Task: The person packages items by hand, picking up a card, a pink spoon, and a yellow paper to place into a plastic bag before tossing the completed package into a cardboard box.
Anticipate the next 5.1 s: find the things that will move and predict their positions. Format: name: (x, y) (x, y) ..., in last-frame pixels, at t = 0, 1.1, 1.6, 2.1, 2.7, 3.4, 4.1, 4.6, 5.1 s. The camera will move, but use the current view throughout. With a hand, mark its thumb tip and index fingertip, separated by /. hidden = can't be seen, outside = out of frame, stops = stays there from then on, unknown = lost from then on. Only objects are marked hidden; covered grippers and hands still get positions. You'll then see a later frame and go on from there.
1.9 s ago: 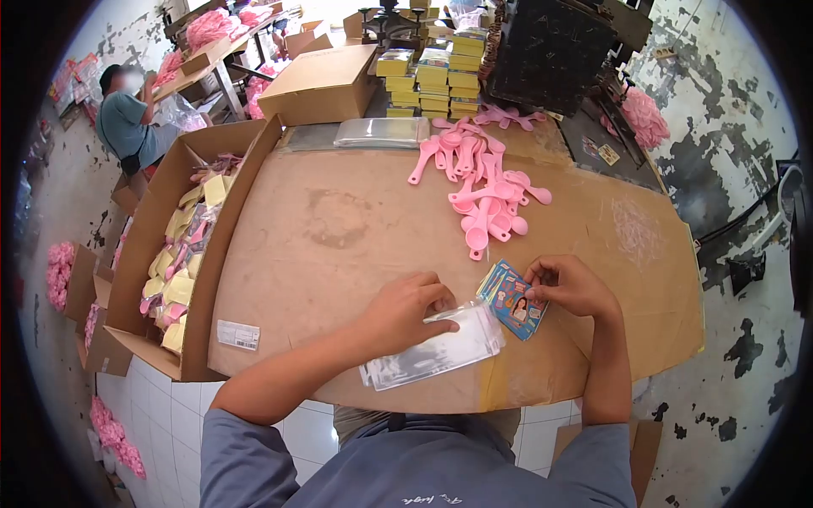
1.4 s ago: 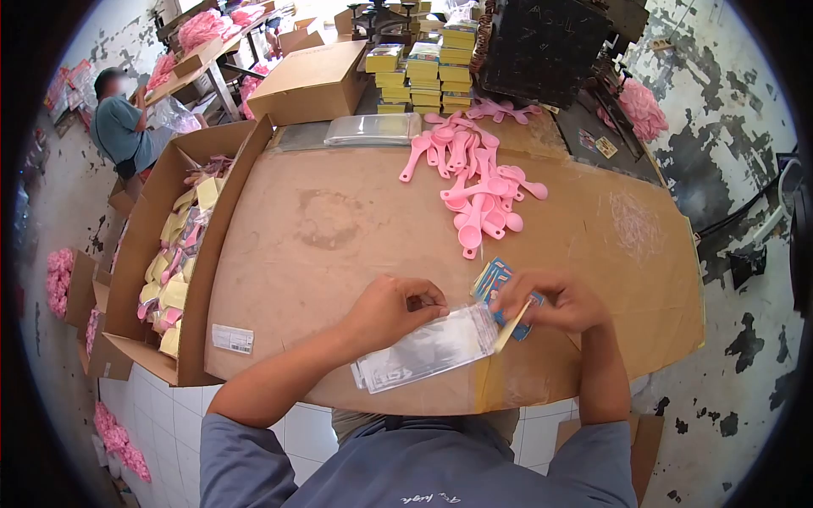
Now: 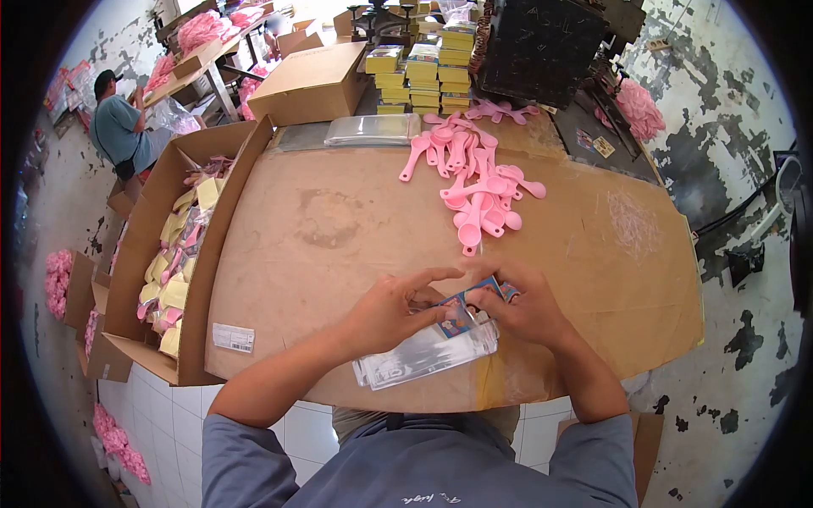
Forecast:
blue picture card with yellow back: (467, 307) (423, 304) (428, 317) (420, 321) (423, 325) (428, 330) (435, 299) (448, 292) (454, 304)
clear plastic bag: (426, 333) (409, 317) (418, 326) (411, 325) (435, 300) (423, 325) (434, 294) (448, 294) (454, 304)
pink plastic spoon: hidden (472, 204) (464, 258) (410, 323) (439, 294) hidden hidden (446, 327) (452, 335)
left hand: (450, 315)/(457, 272) (431, 282)/(438, 249) (442, 297)/(445, 251) (433, 278)/(443, 251) (442, 308)/(453, 271) (428, 297)/(435, 263) (421, 263)/(428, 245) (422, 264)/(434, 252) (427, 275)/(440, 267)
right hand: (473, 292)/(466, 271) (471, 208)/(460, 183) (473, 252)/(477, 196) (463, 263)/(451, 238) (469, 286)/(468, 274) (447, 273)/(449, 253) (647, 235)/(648, 205) (464, 272)/(456, 254) (481, 272)/(470, 265)

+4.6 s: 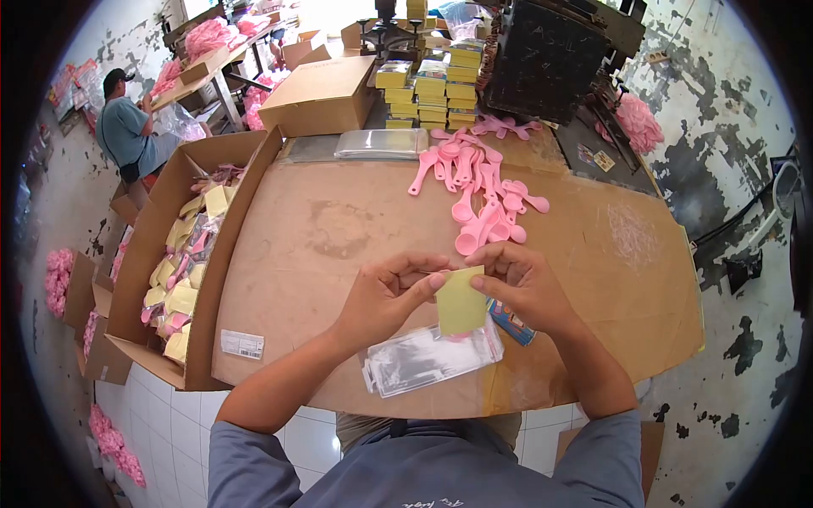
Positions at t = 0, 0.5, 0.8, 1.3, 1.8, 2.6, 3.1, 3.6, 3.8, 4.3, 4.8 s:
blue picture card with yellow back: (460, 301) (464, 313) (463, 312) (455, 294) (251, 153) hidden hidden hidden hidden hidden hidden
clear plastic bag: (460, 302) (464, 313) (463, 314) (455, 296) (251, 149) hidden hidden hidden hidden hidden hidden
pink plastic spoon: (457, 334) (462, 342) (461, 343) (454, 326) (254, 125) hidden hidden hidden hidden hidden hidden
blue picture card with yellow back: (512, 319) (512, 319) (512, 319) (512, 319) (512, 319) (520, 296) (505, 279) (483, 302) (462, 303) (434, 290) (442, 298)
clear plastic bag: (434, 356) (434, 356) (434, 356) (434, 356) (434, 356) (437, 347) (431, 332) (437, 329) (439, 321) (424, 301) (431, 311)
left hand: (436, 274)/(445, 263) (439, 285)/(451, 277) (438, 283)/(450, 276) (437, 274)/(439, 245) (270, 179)/(279, 163) (440, 321)/(437, 309) (452, 303)/(454, 282) (457, 313)/(461, 279) (452, 310)/(458, 275) (438, 285)/(440, 268) (447, 290)/(452, 272)
right hand: (474, 282)/(466, 265) (490, 282)/(479, 276) (487, 284)/(477, 280) (477, 306)/(468, 284) (514, 264)/(512, 251) (529, 283)/(526, 276) (507, 269)/(503, 258) (489, 297)/(485, 279) (486, 303)/(481, 290) (504, 240)/(511, 235) (552, 234)/(554, 220)

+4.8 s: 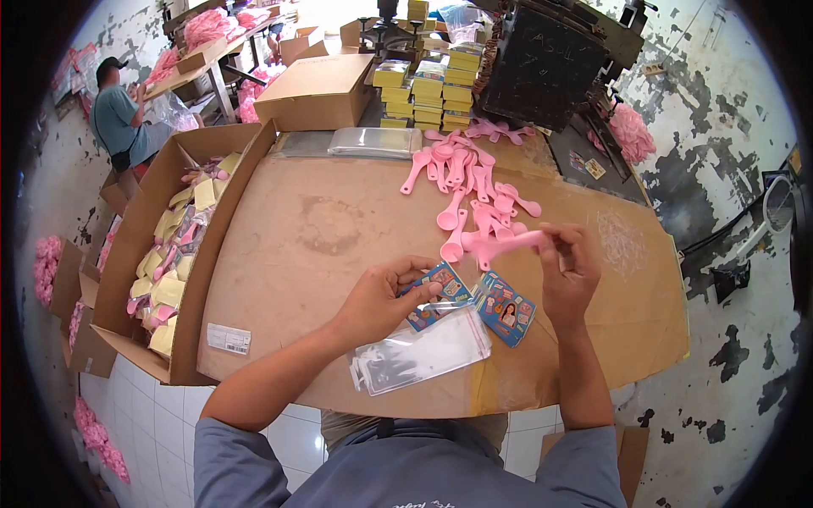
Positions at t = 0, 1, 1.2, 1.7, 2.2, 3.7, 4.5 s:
blue picture card with yellow back: (434, 296) (433, 312) (429, 319) (414, 336) hidden (441, 344) (443, 307)
clear plastic bag: (423, 309) (423, 322) (420, 328) (411, 337) (483, 286) (435, 338) (442, 299)
pink plastic spoon: (511, 243) (486, 273) (473, 282) (399, 355) (484, 282) (411, 362) hidden
left hand: (438, 289)/(444, 271) (441, 297)/(448, 285) (443, 296)/(450, 283) (448, 306)/(460, 294) (450, 316)/(458, 262) (447, 318)/(455, 272) (430, 271)/(434, 243)
right hand: (544, 237)/(547, 223) (524, 246)/(520, 234) (507, 264)/(506, 246) (462, 323)/(452, 313) (508, 276)/(512, 266) (466, 282)/(467, 265) (595, 235)/(591, 211)

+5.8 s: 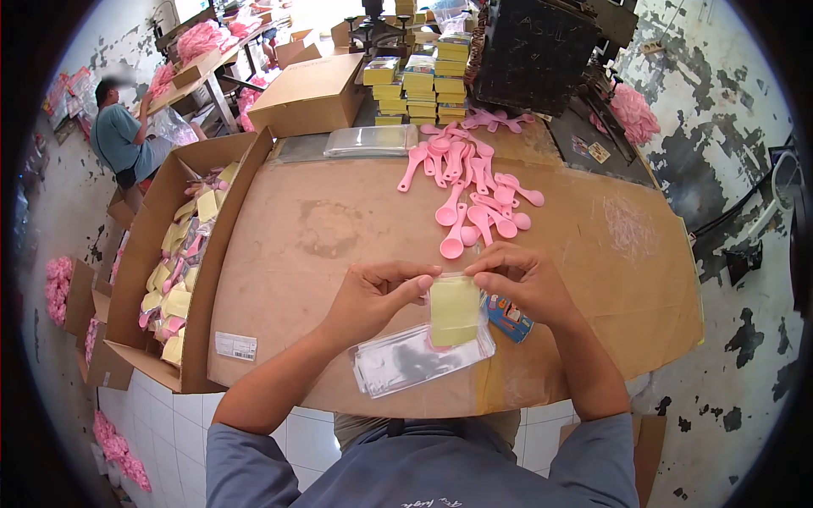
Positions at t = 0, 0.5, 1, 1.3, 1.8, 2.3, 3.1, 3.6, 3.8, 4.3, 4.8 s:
blue picture card with yellow back: (453, 312) (447, 290) (190, 177) hidden hidden hidden hidden hidden hidden hidden hidden
clear plastic bag: (453, 312) (447, 293) (194, 172) hidden hidden hidden hidden hidden hidden hidden hidden
pink plastic spoon: (443, 345) (321, 256) (205, 151) hidden hidden hidden hidden hidden hidden hidden hidden
blue picture card with yellow back: (509, 316) (509, 316) (509, 316) (508, 306) (500, 295) (490, 280) (421, 314) (416, 308) (412, 304) (424, 327) (418, 336)
clear plastic bag: (424, 357) (424, 357) (424, 357) (424, 351) (427, 345) (419, 333) (413, 329) (408, 320) (407, 316) (418, 334) (439, 331)
pink plastic spoon: (483, 226) (483, 226) (483, 226) (483, 226) (483, 226) (483, 226) (483, 226) (482, 231) (490, 256) (450, 317) (453, 342)
left hand: (425, 280)/(438, 271) (421, 263)/(426, 239) (239, 196)/(266, 167) (442, 330)/(442, 303) (434, 315)/(435, 303) (438, 300)/(440, 282) (431, 293)/(432, 263) (426, 285)/(432, 266) (425, 280)/(429, 260) (445, 307)/(453, 292) (442, 310)/(457, 286)
right hand: (479, 281)/(469, 273) (470, 297)/(459, 271) (526, 271)/(524, 250) (517, 303)/(515, 283) (507, 289)/(498, 278) (496, 271)/(495, 262) (455, 315)/(449, 291) (493, 242)/(498, 235) (504, 257)/(498, 250) (478, 290)/(459, 266) (462, 328)/(472, 318)

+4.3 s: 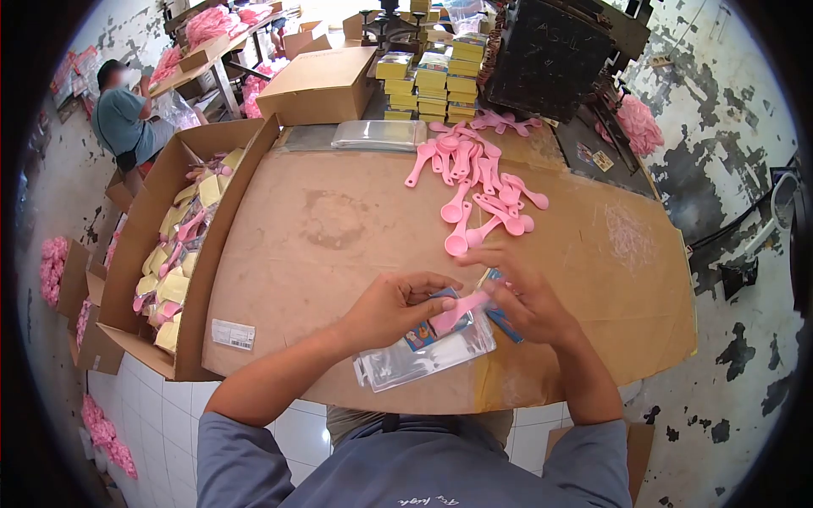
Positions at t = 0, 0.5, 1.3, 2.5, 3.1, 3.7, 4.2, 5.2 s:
blue picture card with yellow back: (434, 321) (432, 329) (424, 351) (437, 318) (457, 302) (465, 309) (467, 309) (455, 291)
clear plastic bag: (424, 329) (451, 326) (434, 331) (438, 307) (456, 303) (462, 311) (466, 310) (453, 291)
pink plastic spoon: (459, 312) (463, 338) hidden hidden (440, 337) hidden hidden (469, 325)
left hand: (451, 303)/(459, 289) (450, 305)/(464, 282) (441, 295)/(455, 271) (426, 263)/(430, 264) (436, 275)/(443, 272) (437, 280)/(441, 272) (433, 289)/(440, 278) (442, 298)/(443, 269)
right hand: (486, 287)/(468, 263) (474, 323)/(484, 313) (464, 272)/(471, 253) (507, 290)/(503, 260) (472, 288)/(468, 267) (480, 283)/(469, 276) (490, 286)/(479, 278) (478, 285)/(472, 272)

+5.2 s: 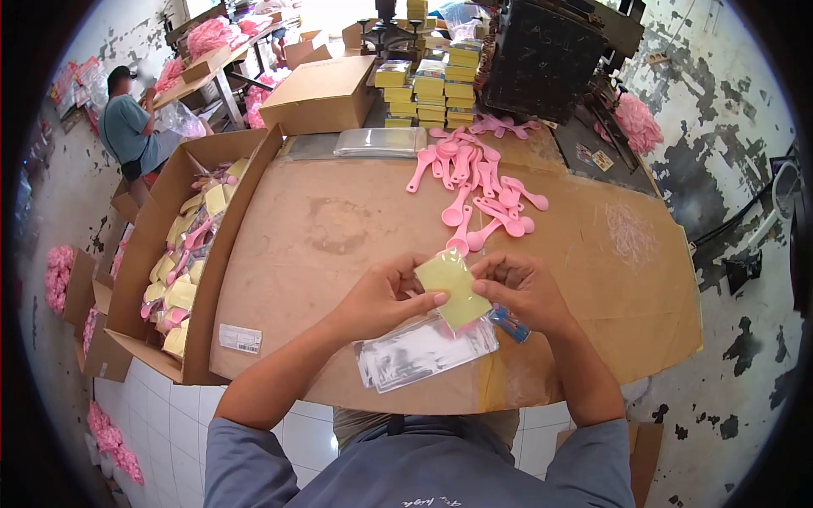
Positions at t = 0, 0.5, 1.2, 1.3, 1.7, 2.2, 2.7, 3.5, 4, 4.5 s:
blue picture card with yellow back: (509, 319) (513, 307) (499, 316) (480, 336) (495, 297) (479, 309) (437, 321) (425, 304) (425, 325) (418, 339)
clear plastic bag: (429, 351) (429, 351) (431, 340) (428, 341) (428, 317) (438, 333) (429, 329) (415, 315) (418, 332) (406, 340)
pink plastic spoon: (484, 234) (484, 234) (484, 234) (484, 234) (484, 234) (484, 234) (484, 234) (477, 260) (453, 307) (413, 335)
left hand: (443, 298)/(444, 270) (388, 233)/(388, 216) (442, 312)/(442, 303) (443, 309)/(444, 302) (440, 286)/(442, 294) (458, 306)/(458, 307) (444, 293)/(449, 291) (434, 282)/(440, 277) (450, 308)/(455, 307) (440, 292)/(449, 310)
right hand: (478, 285)/(471, 273) (520, 287)/(520, 269) (513, 301)/(505, 296) (492, 318)/(485, 315) (502, 284)/(498, 280) (491, 295)/(484, 279) (477, 307)/(466, 291) (502, 260)/(495, 253) (469, 286)/(446, 256) (469, 309)/(433, 265)

